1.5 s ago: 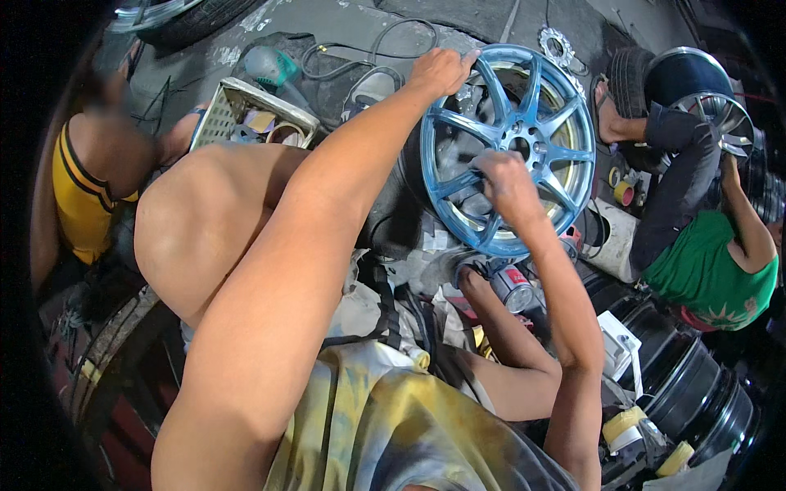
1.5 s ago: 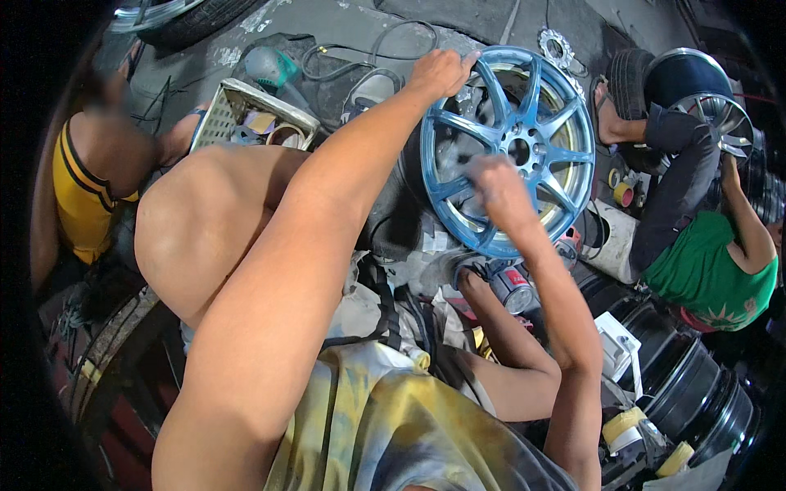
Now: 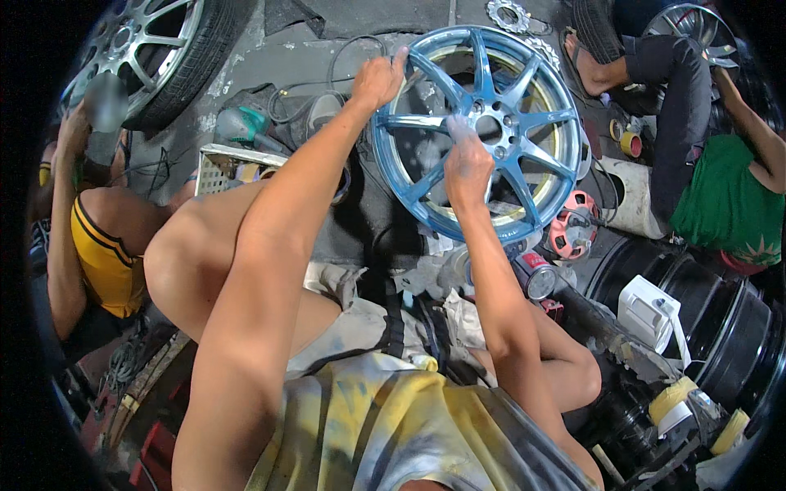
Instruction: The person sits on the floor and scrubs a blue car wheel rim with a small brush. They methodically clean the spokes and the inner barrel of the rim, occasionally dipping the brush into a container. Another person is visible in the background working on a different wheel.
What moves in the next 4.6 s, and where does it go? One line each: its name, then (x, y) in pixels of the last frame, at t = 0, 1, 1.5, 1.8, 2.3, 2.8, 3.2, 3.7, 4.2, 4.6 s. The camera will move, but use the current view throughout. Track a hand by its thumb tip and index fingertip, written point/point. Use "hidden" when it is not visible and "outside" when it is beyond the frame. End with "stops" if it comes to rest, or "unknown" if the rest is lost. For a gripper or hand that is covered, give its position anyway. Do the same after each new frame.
small purple sanding pad: (456, 125) (464, 133) (437, 120) (425, 119) (465, 122) (420, 121) (454, 128) (425, 121) (462, 120) (464, 104)
right hand: (462, 148)/(453, 122) (469, 154)/(461, 136) (443, 141)/(435, 126) (429, 135)/(422, 123) (457, 135)/(448, 123) (433, 137)/(424, 125) (448, 142)/(441, 129) (438, 139)/(425, 124) (460, 134)/(452, 119) (462, 121)/(458, 107)

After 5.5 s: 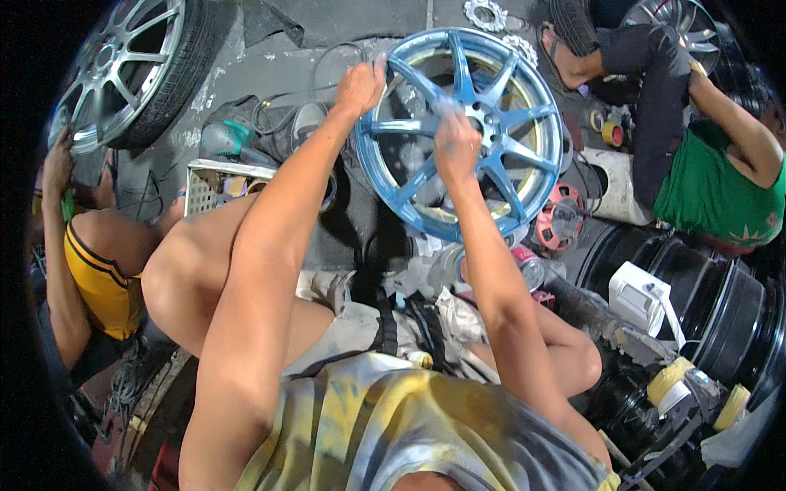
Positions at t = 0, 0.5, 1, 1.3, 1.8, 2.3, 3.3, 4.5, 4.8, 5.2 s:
blue car wheel rim: (468, 126) (469, 132) (463, 131) (464, 130) (464, 126) (467, 127) (463, 123) (455, 109) stops
small purple sanding pad: (443, 108) (394, 62) (473, 99) (499, 194) (476, 227) (570, 152) (501, 217) (509, 205) (467, 212) (461, 149)
left hand: (387, 57)/(372, 77) (380, 57)/(372, 81) (408, 69)/(372, 89) (393, 64)/(367, 56) (424, 124)/(384, 122) (456, 198)/(442, 187) (387, 119)/(381, 107) (425, 180)/(451, 180) (411, 108)/(435, 98) (415, 96)/(420, 71)
right hand: (442, 115)/(436, 100) (402, 79)/(391, 68) (472, 117)/(464, 100) (508, 201)/(497, 189) (483, 212)/(477, 214) (566, 164)/(569, 162) (498, 218)/(497, 221) (504, 210)/(508, 201) (458, 226)/(466, 209) (453, 156)/(458, 152)

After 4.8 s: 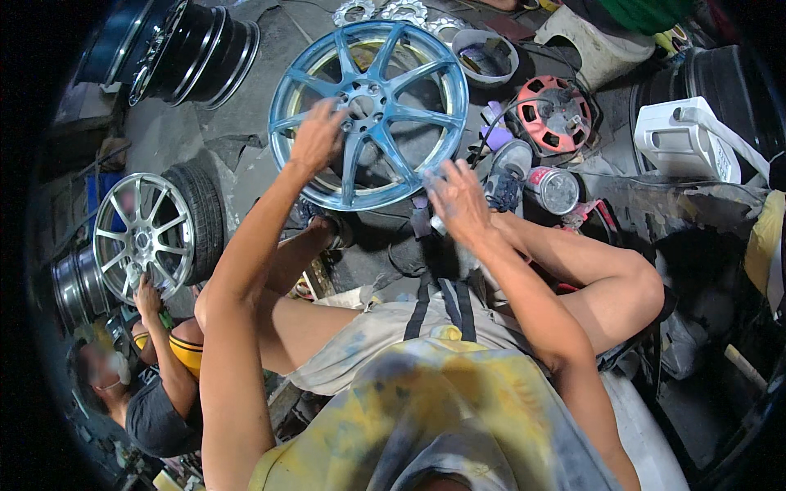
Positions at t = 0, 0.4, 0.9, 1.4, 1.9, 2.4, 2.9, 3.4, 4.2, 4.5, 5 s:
small purple sanding pad: (431, 176) (389, 131) (403, 149) (406, 128) (428, 166) (404, 162) (413, 153) (399, 140) (424, 165) (421, 168) (414, 154)
left hand: (337, 133)/(345, 112) (338, 122)/(326, 103) (320, 121)/(303, 112) (324, 115)/(306, 107) (325, 117)/(305, 108) (326, 114)/(306, 106) (333, 109)/(312, 101) (336, 105)/(315, 99) stops
right hand: (432, 193)/(427, 174) (387, 142)/(390, 135) (396, 146)/(392, 139) (401, 135)/(402, 131) (416, 157)/(421, 157) (427, 179)/(405, 163) (421, 156)/(419, 151) (418, 153)/(419, 150) (430, 174)/(430, 166) (429, 174)/(417, 161) (427, 165)/(416, 155)

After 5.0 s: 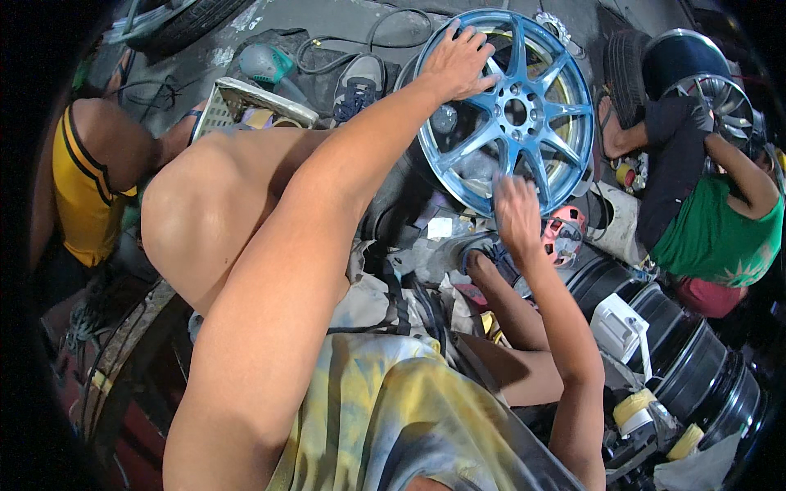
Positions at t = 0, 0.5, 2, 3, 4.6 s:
small purple sanding pad: (501, 182) (502, 154) (504, 150) (501, 197) (447, 176)
left hand: (497, 78)/(489, 48) (496, 79)/(487, 49) (494, 79)/(487, 47) (485, 73)/(482, 42) (449, 78)/(443, 64)
right hand: (501, 200)/(501, 184) (503, 173)/(502, 170) (507, 170)/(504, 144) (510, 196)/(495, 193) (442, 178)/(444, 177)

